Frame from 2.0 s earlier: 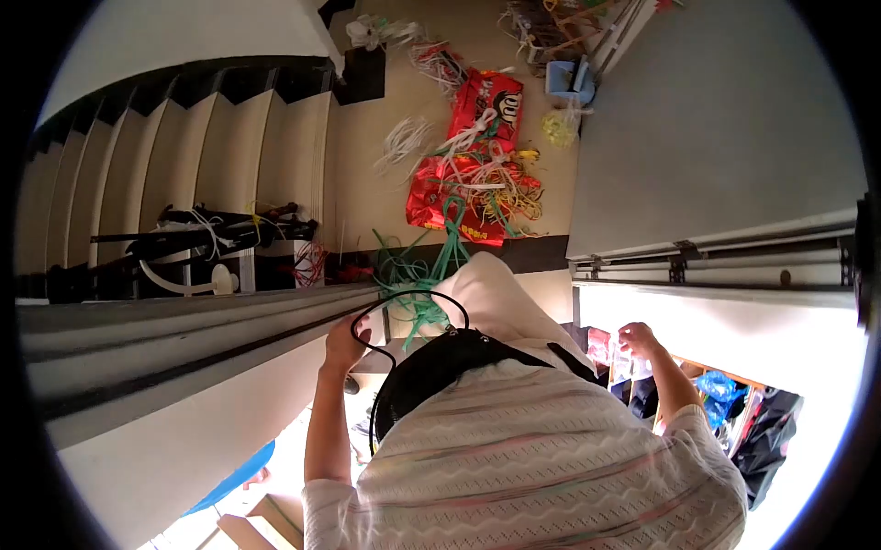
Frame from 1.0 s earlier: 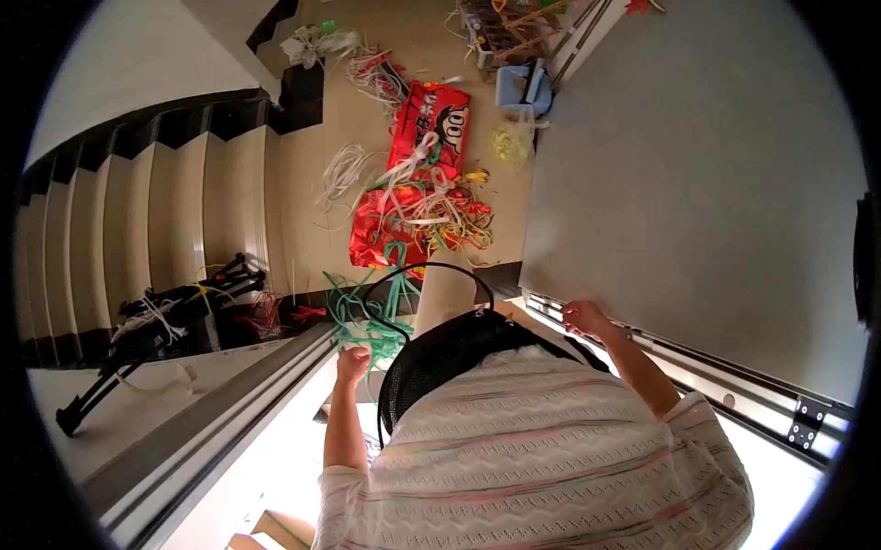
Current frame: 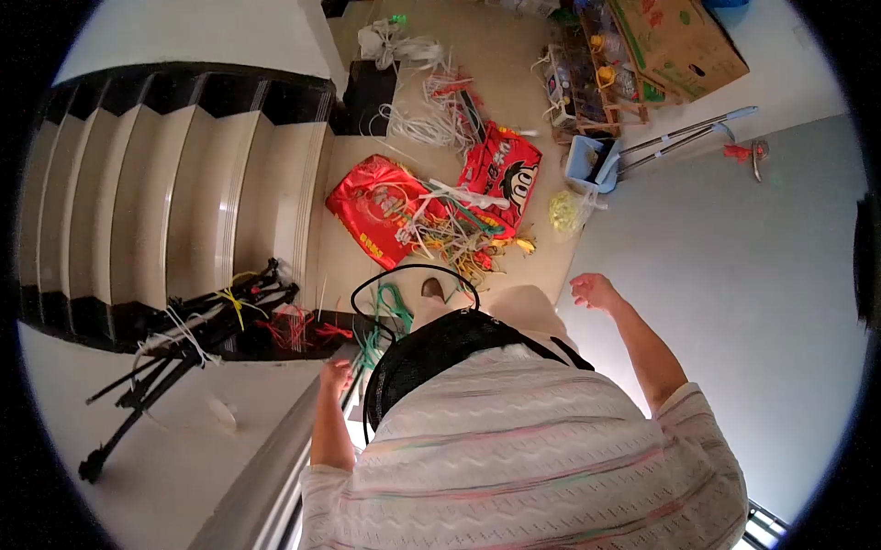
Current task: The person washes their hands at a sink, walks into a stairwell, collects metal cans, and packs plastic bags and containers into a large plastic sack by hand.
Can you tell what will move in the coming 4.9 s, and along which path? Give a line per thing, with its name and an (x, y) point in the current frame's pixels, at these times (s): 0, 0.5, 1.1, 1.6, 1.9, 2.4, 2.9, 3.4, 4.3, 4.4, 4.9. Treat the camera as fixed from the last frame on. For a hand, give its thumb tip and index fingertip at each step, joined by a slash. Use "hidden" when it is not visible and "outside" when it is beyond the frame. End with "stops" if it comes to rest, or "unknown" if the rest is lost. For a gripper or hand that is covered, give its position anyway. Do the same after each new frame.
left hand: (349, 368)/(350, 361) (346, 350)/(347, 344) (381, 312)/(383, 310) (458, 158)/(458, 156) (433, 137)/(433, 142) (415, 39)/(416, 42) outside outside outside outside outside
right hand: (574, 289)/(571, 286) (584, 285)/(581, 282) (597, 236)/(593, 237) (645, 179)/(641, 180) (631, 165)/(627, 168) (582, 48)/(575, 54) (574, 9)/(573, 16) outside outside (534, 1)/(533, 3) outside/(535, 2)

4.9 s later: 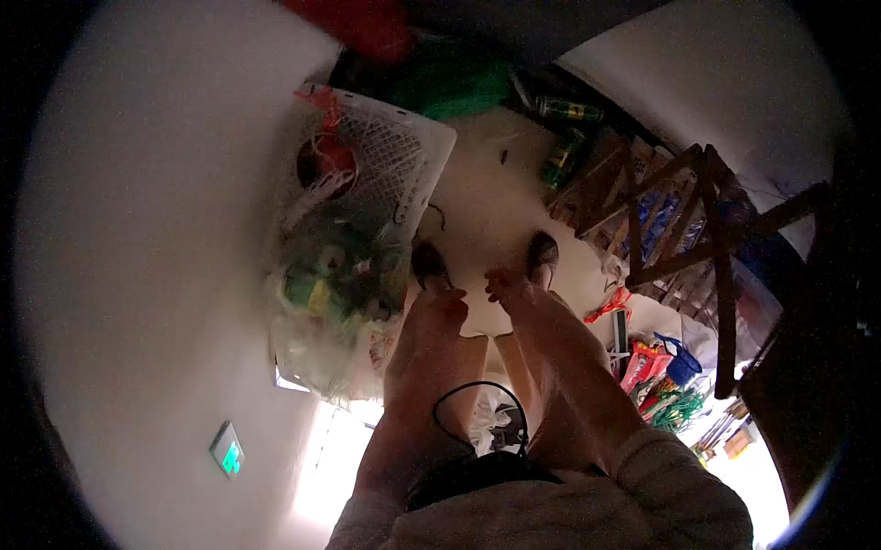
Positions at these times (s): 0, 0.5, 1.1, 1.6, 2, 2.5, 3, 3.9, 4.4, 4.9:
green plastic bag: (447, 82) (453, 83) (508, 221) (515, 243) (517, 229) (532, 228) (544, 210) (537, 198) (535, 196) (552, 176)
white plastic strips: (520, 91) (520, 91) (520, 91) (439, 39) (491, 54) (578, 248) (579, 245) stops
left hand: (451, 292)/(460, 293) (476, 111)/(473, 83) (516, 257)/(526, 259) (461, 58)/(453, 52) (497, 57)/(492, 57) (553, 138)/(557, 132) outside outside (344, 8)/(347, 9) (544, 208)/(536, 200)
right hand: (491, 277)/(487, 277) (505, 253)/(498, 247) (526, 258)/(532, 241) (549, 276)/(546, 254) (557, 268)/(553, 241) (567, 259)/(567, 235) (584, 245)/(586, 236) (571, 235)/(569, 223) (566, 231)/(567, 222) (560, 222)/(567, 200)

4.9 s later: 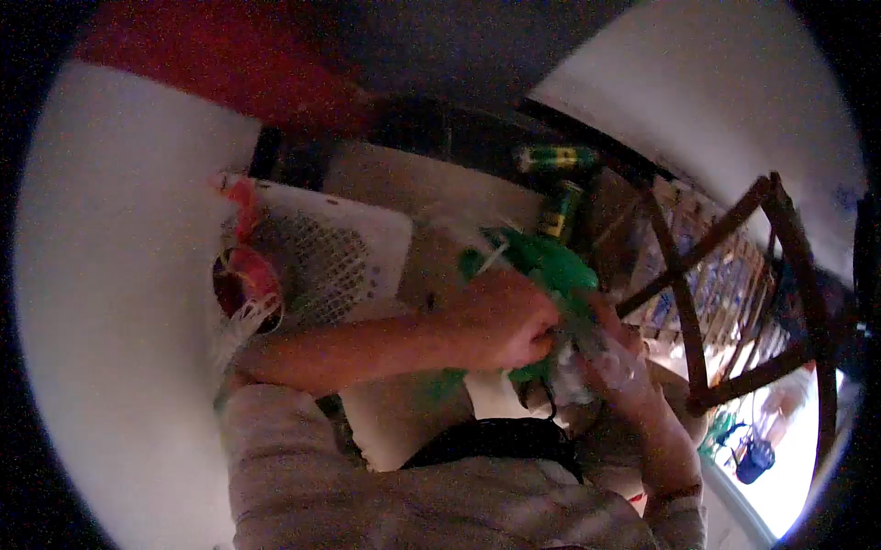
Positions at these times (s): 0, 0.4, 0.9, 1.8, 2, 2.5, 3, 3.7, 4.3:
green plastic bag: (540, 275) (534, 323) (552, 325) (540, 406) (534, 401) (541, 410) (470, 391) (467, 397) (504, 463)
green beer can: (556, 158) (556, 158) (555, 155) (543, 208) (547, 205) (576, 196) (573, 199) (575, 207) (452, 373)
green beer can: (560, 210) (560, 210) (560, 210) (560, 210) (579, 208) hidden hidden hidden (520, 392)
white plastic strips: (600, 363) (604, 394) (590, 389) (553, 467) (549, 460) (553, 472) (550, 472) (553, 480) (554, 456)
left hand: (537, 344)/(521, 333) (571, 291)/(567, 286) (547, 187)/(530, 159) (555, 224)/(549, 217) (551, 221)/(547, 217) (588, 221)/(581, 213) (582, 224)/(577, 222) (592, 224)/(587, 220) (462, 414)/(456, 384)
right hand: (565, 353)/(571, 314) (554, 387)/(550, 372) (564, 398)/(546, 386) (538, 460)/(534, 453) (538, 456)/(535, 451) (539, 460)/(533, 455) (526, 466)/(523, 457) (519, 471)/(514, 457) (519, 452)/(518, 445)

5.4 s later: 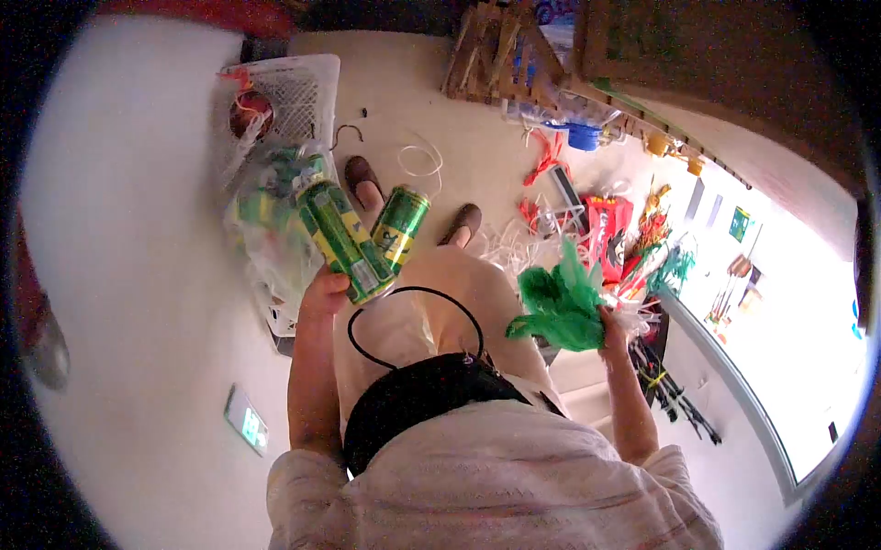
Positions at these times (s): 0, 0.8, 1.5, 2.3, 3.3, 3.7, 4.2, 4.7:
green plastic bag: (560, 302) (545, 323) (568, 342) (627, 317) (678, 306) (679, 294) (690, 277) (690, 277)
green beer can: (344, 242) (604, 291) (750, 260) (768, 231) (779, 252) (780, 262) (782, 277) (779, 287)
green beer can: (398, 228) (629, 315) (740, 284) (760, 249) (773, 264) (775, 272) (778, 287) (772, 304)
white plastic strips: (632, 319) (647, 400) (696, 386) (742, 325) (764, 287) hidden hidden hidden
left hand: (341, 278)/(358, 244) (595, 337)/(584, 295) (755, 268)/(740, 263) (774, 231)/(761, 232) (783, 252)/(774, 254) (783, 262)/(776, 264) (786, 275)/(778, 277) (781, 287)/(776, 288)
right hand: (601, 307)/(592, 304) (618, 375)/(614, 375) (661, 374)/(658, 375) (713, 331)/(710, 331) (740, 322)/(737, 323) (737, 317)/(732, 322) (776, 290)/(771, 286) (770, 309)/(767, 308)

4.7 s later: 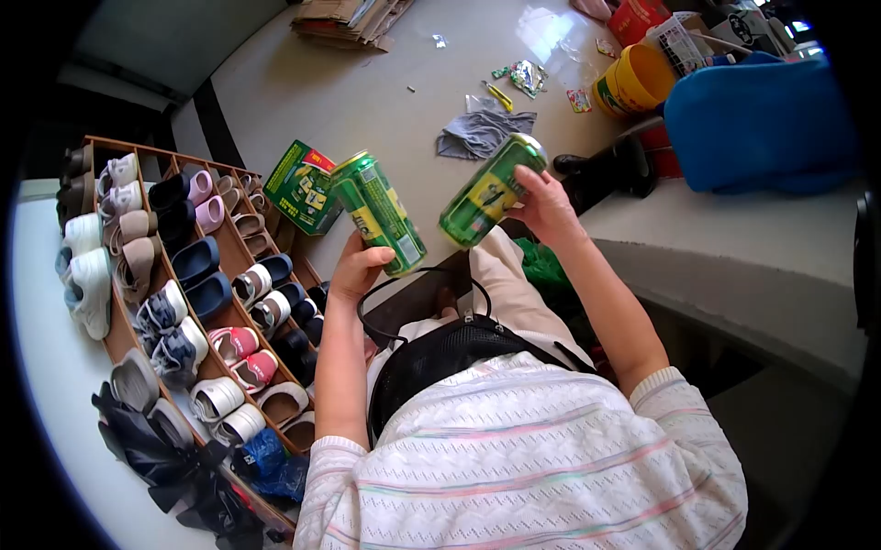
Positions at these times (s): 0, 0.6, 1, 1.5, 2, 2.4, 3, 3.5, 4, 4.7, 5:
green beer can: (377, 214) (323, 189) (309, 132) (383, 48) (394, 17) outside outside outside outside stops
green beer can: (491, 190) (495, 68) (452, 41) (571, 77) (600, 39) (606, 10) (630, 8) outside outside outside (591, 4)
left hand: (389, 252)/(401, 217) (324, 182)/(326, 182) (306, 118)/(309, 121) (385, 32)/(384, 40) (407, 1)/(400, 8) outside outside outside outside stops
right hand: (520, 171)/(513, 166) (507, 39)/(492, 54) (466, 15)/(456, 30) (599, 69)/(585, 78) (624, 37)/(612, 46) (629, 11)/(618, 22) (648, 12)/(638, 18) outside outside outside/(600, 6) (595, 2)/(598, 12)

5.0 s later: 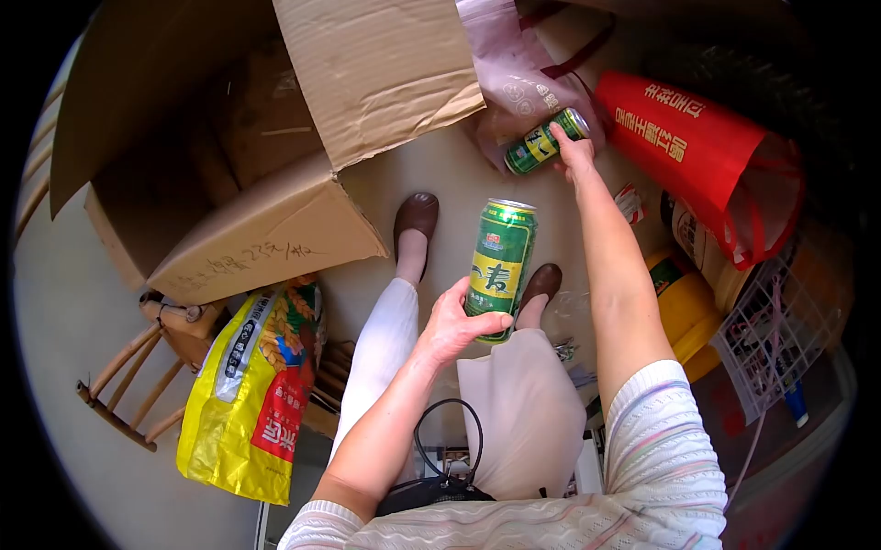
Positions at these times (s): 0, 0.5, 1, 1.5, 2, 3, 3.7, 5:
green beer can: (498, 268) (491, 253) (531, 174) (511, 104) stops
white lattice basket: (774, 327) (774, 327) (774, 327) (774, 327) (774, 327) (774, 327) (787, 300) (772, 263)
left hand: (508, 318)/(496, 287) (511, 300)/(494, 271) (506, 299)/(463, 253) (511, 300)/(489, 262) (528, 296)/(535, 276) (530, 287)/(556, 277) unknown
right hand: (550, 125)/(571, 137) (537, 248)/(518, 229) (535, 174)/(534, 181) (531, 237)/(545, 220) (518, 279)/(522, 250) (618, 346)/(629, 325) (829, 355)/(826, 356) (807, 346)/(804, 341)

